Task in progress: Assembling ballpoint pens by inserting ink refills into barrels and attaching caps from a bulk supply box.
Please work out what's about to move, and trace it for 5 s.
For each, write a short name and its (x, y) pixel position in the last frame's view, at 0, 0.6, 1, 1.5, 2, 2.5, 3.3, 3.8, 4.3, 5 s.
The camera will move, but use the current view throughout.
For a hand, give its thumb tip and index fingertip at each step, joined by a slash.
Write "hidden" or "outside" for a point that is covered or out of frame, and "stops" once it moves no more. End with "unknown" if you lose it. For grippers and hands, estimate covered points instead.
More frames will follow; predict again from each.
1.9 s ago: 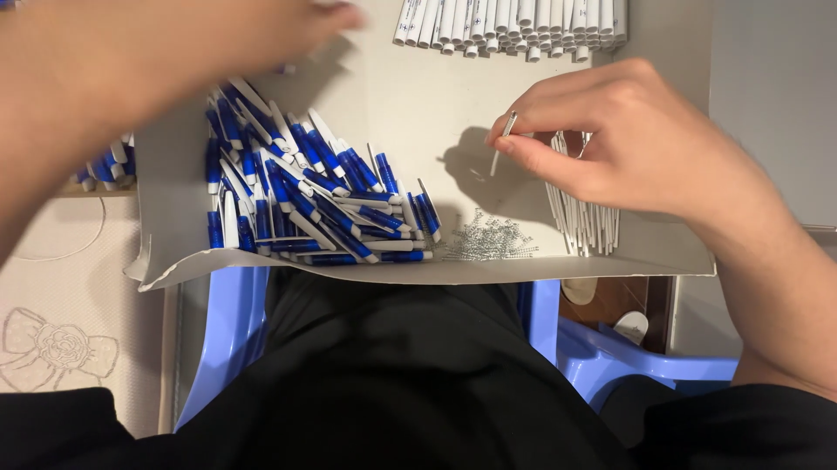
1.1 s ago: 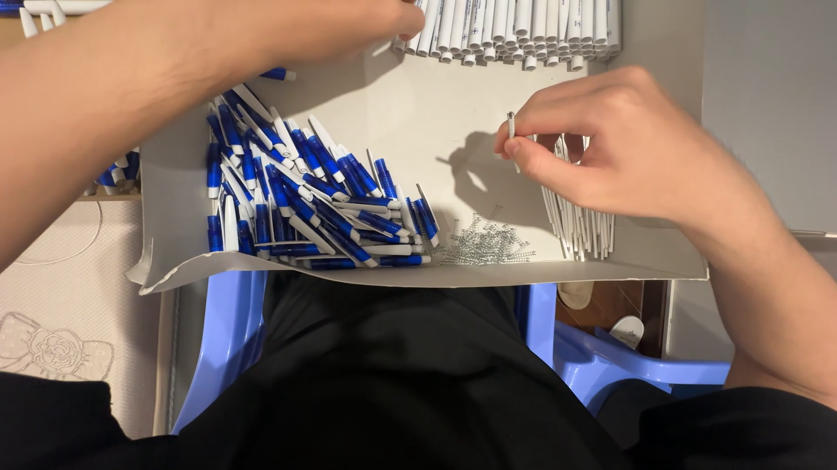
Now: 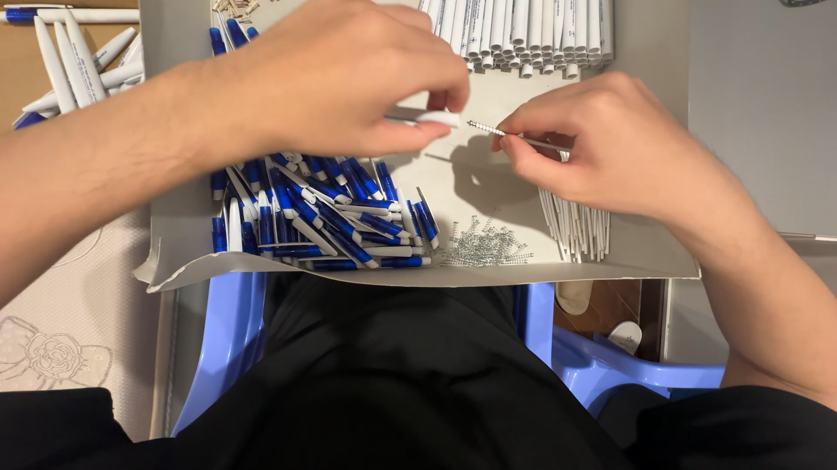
thin ink refill with spring: (518, 137) (525, 144) (532, 132) (560, 90) (524, 80) hidden hidden hidden hidden hidden
white printed pen barrel: (421, 117) (437, 130) (448, 126) (465, 126) (490, 123) (507, 115) (526, 69) (530, 116) (514, 131) (514, 127)
blue pen cap with white clip: hidden hidden hidden hidden hidden hidden hidden (384, 85) (410, 123) (403, 114)
left hand: (440, 129)/(437, 113) (453, 147)/(448, 124) (466, 135)/(459, 122) (470, 136)/(466, 127) (515, 96)/(503, 87) (341, 75)/(342, 55) unknown
right hand: (512, 139)/(516, 164) (514, 148)/(515, 166) (510, 141)/(488, 73) (534, 86)/(550, 34) (511, 124)/(510, 57) (494, 139)/(514, 150) (522, 99)/(520, 123) (536, 128)/(497, 99) (510, 140)/(479, 114) (510, 136)/(498, 119)

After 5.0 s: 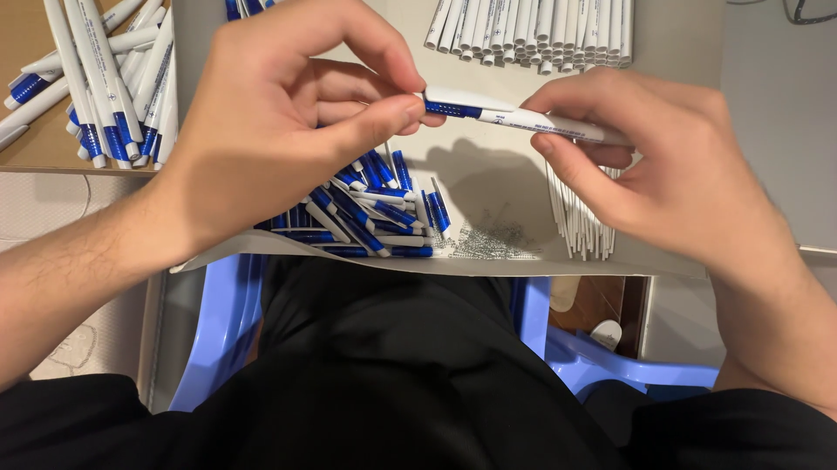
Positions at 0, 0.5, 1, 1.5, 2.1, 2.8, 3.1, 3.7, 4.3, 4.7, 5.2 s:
white printed pen barrel: (556, 127) (524, 132) (536, 138) (537, 137) (537, 115) (534, 141) (533, 145) (533, 151) (528, 154) stops
blue pen cap with white clip: (450, 106) (442, 133) (435, 139) (438, 135) (427, 119) (420, 142) (424, 143) (424, 148) stops
left hand: (423, 105)/(414, 89) (429, 146)/(447, 125) (420, 151)/(436, 134) (424, 137)/(438, 138) (415, 126)/(424, 122) (407, 157)/(411, 145) (415, 154)/(413, 145) (415, 163)/(413, 145) stops
right hand: (543, 135)/(533, 117) (527, 138)/(504, 121) (521, 147)/(521, 138) (521, 153)/(517, 132) (555, 152)/(552, 96) (588, 143)/(596, 124) (607, 135)/(589, 142) (605, 133)/(602, 188) (596, 140)/(590, 172) (585, 152)/(585, 176) (585, 154)/(580, 163)

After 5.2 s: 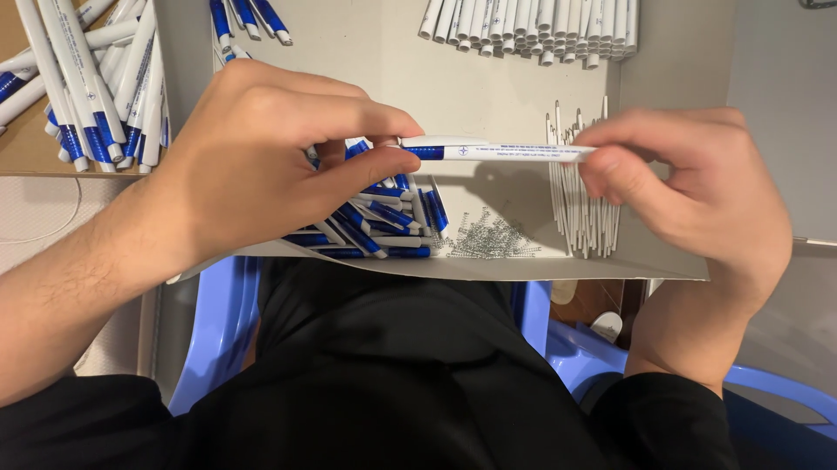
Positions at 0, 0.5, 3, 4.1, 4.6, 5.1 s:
white printed pen barrel: (530, 153) (533, 157) (339, 22) (547, 141) (574, 147) (588, 140)
blue pen cap with white clip: (420, 150) (420, 154) outside (458, 124) (510, 113) (532, 113)
left hand: (416, 160)/(412, 143) (414, 166)/(413, 147) (114, 108)/(178, 53) (447, 141)/(455, 115) (490, 125)/(503, 102) (539, 124)/(536, 94)
right hand: (590, 150)/(584, 159) (579, 166)/(581, 158) (641, 117)/(575, 102) (589, 142)/(578, 155) (594, 150)/(562, 177) (591, 148)/(571, 145)

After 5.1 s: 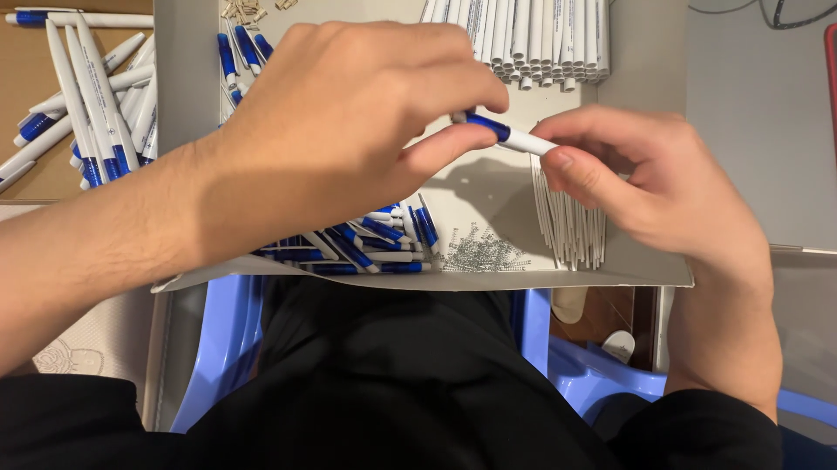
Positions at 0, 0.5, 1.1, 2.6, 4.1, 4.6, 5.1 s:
white printed pen barrel: (544, 149) (559, 157) (561, 151) (545, 163) (547, 158) (548, 154) (553, 149)
left hand: (492, 135)/(487, 109) (494, 182)/(503, 120) (513, 140)/(490, 107) (523, 89)/(422, 172) unknown
right hand: (551, 157)/(536, 156) (543, 169)/(544, 144) (543, 162)/(525, 143) (536, 172)/(528, 161) (537, 171)/(541, 174) (538, 171)/(538, 174) (542, 164)/(535, 163)

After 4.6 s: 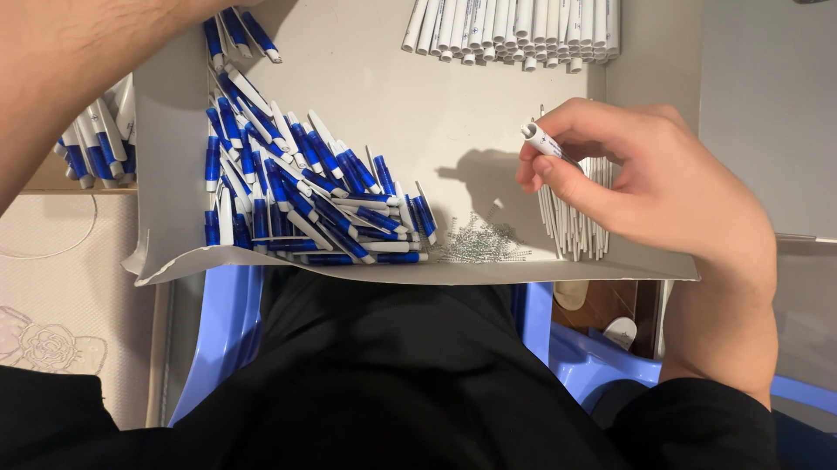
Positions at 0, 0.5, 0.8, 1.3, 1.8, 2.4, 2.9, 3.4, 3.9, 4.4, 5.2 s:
white printed pen barrel: (549, 144) (555, 138) (589, 125) (593, 136) (617, 116) (595, 140) (600, 151) (573, 134) (554, 163) (554, 170) (549, 179)
blue pen cap with white clip: hidden hidden (492, 58) (557, 101) (489, 128) (512, 161) (510, 168) (488, 135) (455, 160) (460, 166) (461, 181)
small beige click-mechanism piece: hidden hidden (552, 139) (548, 139) (543, 138) (540, 161) hidden hidden hidden hidden hidden
right hand: (539, 162)/(539, 165) (543, 155)/(536, 153) (546, 152)/(548, 151) (545, 156)/(545, 150) (558, 144)/(564, 146) (542, 167)/(548, 158) (537, 170)/(543, 160) (552, 156)/(540, 128) (532, 180)/(524, 156) (526, 185)/(515, 165) (525, 186)/(494, 165)

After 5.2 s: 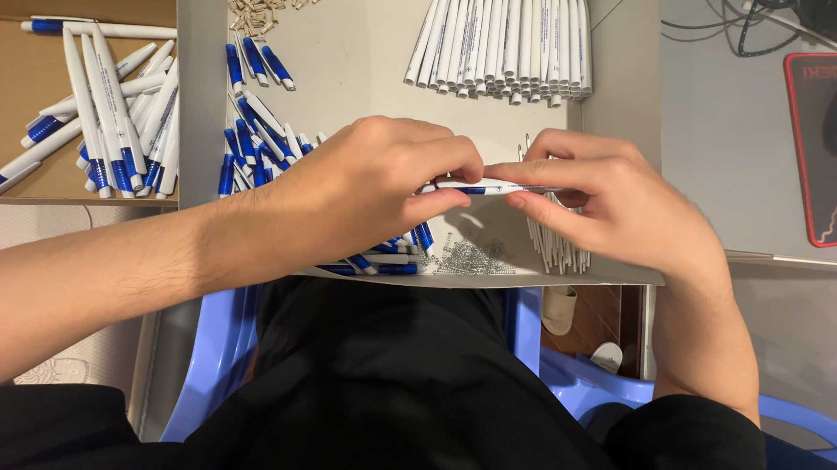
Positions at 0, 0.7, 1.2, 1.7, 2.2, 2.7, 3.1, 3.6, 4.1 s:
white printed pen barrel: (536, 188) (536, 190) (535, 185) (524, 185) (516, 169) (514, 162) (512, 166) (509, 167) (512, 160)
blue pen cap with white clip: (460, 188) (452, 193) (454, 180) (471, 177) (439, 165) (441, 163) (442, 162) (435, 165) hidden
left hand: (467, 206)/(467, 183) (460, 212)/(459, 187) (462, 195)/(466, 177) (483, 190)/(468, 172) (463, 194)/(449, 168) (445, 166)/(429, 178) (462, 178)/(455, 164) (459, 192)/(445, 168) (452, 169)/(435, 177)
right hand: (515, 195)/(488, 178) (516, 198)/(508, 189) (520, 192)/(514, 191) (522, 190)/(501, 183) (537, 169)/(521, 171) (532, 175)/(522, 152) (541, 160)/(543, 208) (536, 167)/(525, 177) (530, 175)/(522, 164)

